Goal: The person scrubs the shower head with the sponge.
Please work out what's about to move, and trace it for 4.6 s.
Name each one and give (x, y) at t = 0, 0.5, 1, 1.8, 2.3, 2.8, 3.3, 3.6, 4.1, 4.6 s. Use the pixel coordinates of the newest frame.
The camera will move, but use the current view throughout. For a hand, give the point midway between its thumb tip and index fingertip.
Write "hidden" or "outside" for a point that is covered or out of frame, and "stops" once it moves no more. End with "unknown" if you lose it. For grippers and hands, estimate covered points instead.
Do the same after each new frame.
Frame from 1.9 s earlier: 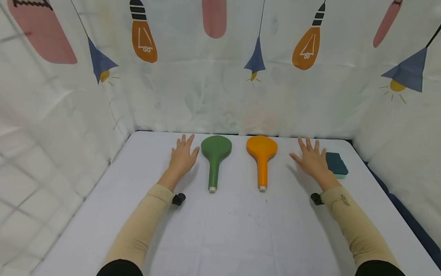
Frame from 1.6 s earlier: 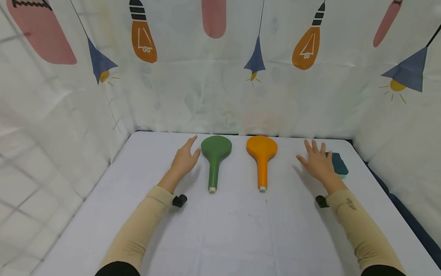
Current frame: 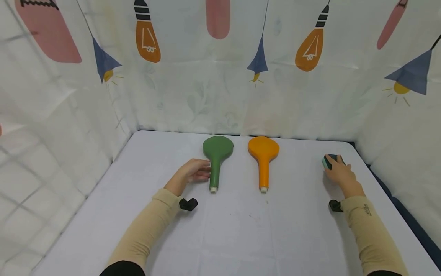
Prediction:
green shower head: (217, 156) (216, 155) (215, 154) (217, 153) (223, 150) (226, 150) (222, 145) (221, 144) (221, 149) (224, 145)
teal scouring sponge: (333, 161) (332, 161) (331, 159) (316, 149) (286, 142) (263, 137) (245, 134) (239, 135) (229, 137) (243, 128)
left hand: (203, 165) (206, 164) (206, 164) (203, 163) (208, 163) (211, 163) (207, 160) (206, 158) stops
right hand: (324, 163) (324, 162) (324, 160) (307, 151) (276, 147) (254, 143) (236, 139) (230, 141) (221, 148) (236, 133)

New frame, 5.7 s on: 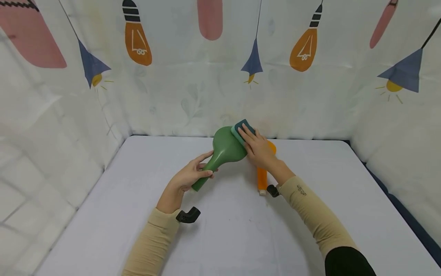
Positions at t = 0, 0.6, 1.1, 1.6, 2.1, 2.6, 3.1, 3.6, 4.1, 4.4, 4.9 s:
teal scouring sponge: (243, 132) (224, 146) (243, 132) (229, 137) (235, 131) (243, 128) (217, 136) (239, 127) (224, 142) (224, 141) (239, 135)
right hand: (234, 136) (216, 159) (237, 138) (219, 147) (227, 138) (234, 132) (208, 147) (229, 131) (215, 154) (216, 153) (229, 144)

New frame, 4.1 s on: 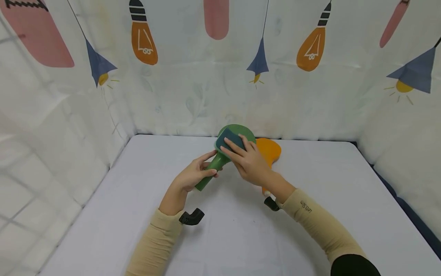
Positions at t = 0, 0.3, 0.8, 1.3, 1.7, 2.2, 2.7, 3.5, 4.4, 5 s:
green shower head: (224, 156) (220, 155) (224, 147) (222, 151) (226, 147) (220, 156) (226, 147) (226, 153) (226, 162) (229, 151)
teal scouring sponge: (229, 142) (229, 141) (244, 135) (233, 138) (251, 130) (228, 143) (255, 132) (237, 137) (234, 143) (255, 130)
right hand: (220, 154) (221, 153) (234, 145) (223, 149) (243, 135) (220, 156) (244, 138) (227, 148) (224, 154) (246, 135)

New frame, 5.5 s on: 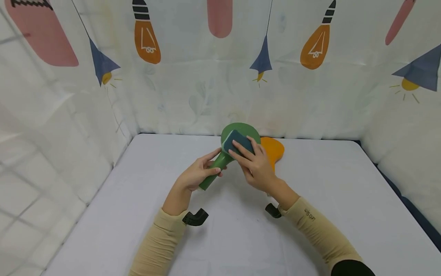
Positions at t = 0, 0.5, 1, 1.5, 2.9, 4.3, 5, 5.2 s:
green shower head: (227, 156) (229, 147) (233, 149) (230, 152) (233, 149) (241, 164) (240, 154) (241, 157)
teal scouring sponge: (238, 144) (255, 134) (262, 137) (247, 142) (259, 138) (247, 143) (268, 135) (254, 139)
left hand: (213, 159) (211, 158) (214, 160) (215, 159) (215, 160) (227, 169) (221, 166) (223, 167)
right hand: (228, 155) (246, 141) (254, 147) (239, 154) (249, 150) (239, 156) (259, 142) (245, 151)

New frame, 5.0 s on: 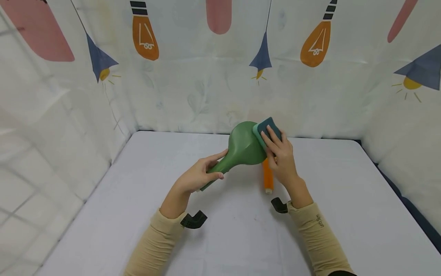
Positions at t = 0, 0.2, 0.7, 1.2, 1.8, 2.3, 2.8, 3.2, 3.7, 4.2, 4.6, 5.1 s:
green shower head: (238, 153) (238, 156) (243, 163) (244, 164) (247, 161) (237, 156) (237, 148) (233, 145) (234, 145) (227, 148) (230, 146) (231, 145)
teal scouring sponge: (267, 133) (252, 137) (258, 137) (256, 138) (271, 133) (251, 140) (266, 134) (256, 137) (264, 133) (244, 145) (263, 136) (267, 134)
left hand: (219, 164) (220, 165) (225, 171) (227, 172) (226, 172) (221, 165) (219, 161) (217, 157) (216, 156) (214, 156) (216, 157) (219, 160)
right hand: (258, 141) (243, 150) (249, 148) (246, 149) (263, 140) (241, 153) (257, 145) (246, 150) (255, 146) (236, 160) (255, 146) (260, 144)

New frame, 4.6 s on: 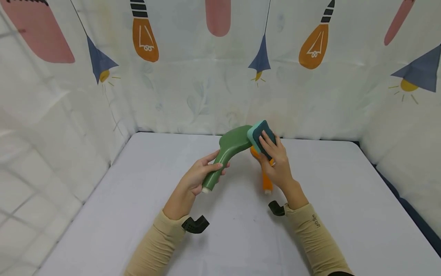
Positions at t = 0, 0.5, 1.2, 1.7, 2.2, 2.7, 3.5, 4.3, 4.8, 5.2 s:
green shower head: (229, 147) (231, 146) (235, 148) (239, 150) (238, 152) (240, 156) (238, 166) (239, 165) (242, 162) (235, 147)
teal scouring sponge: (262, 137) (266, 135) (263, 137) (259, 139) (254, 142) (256, 140) (243, 145) (246, 142) (259, 136) (263, 137)
left hand: (216, 158) (218, 161) (220, 160) (222, 162) (223, 162) (225, 164) (227, 167) (227, 168) (227, 168) (216, 158)
right hand: (254, 147) (259, 144) (255, 146) (250, 148) (243, 153) (249, 151) (236, 159) (239, 156) (250, 149) (255, 147)

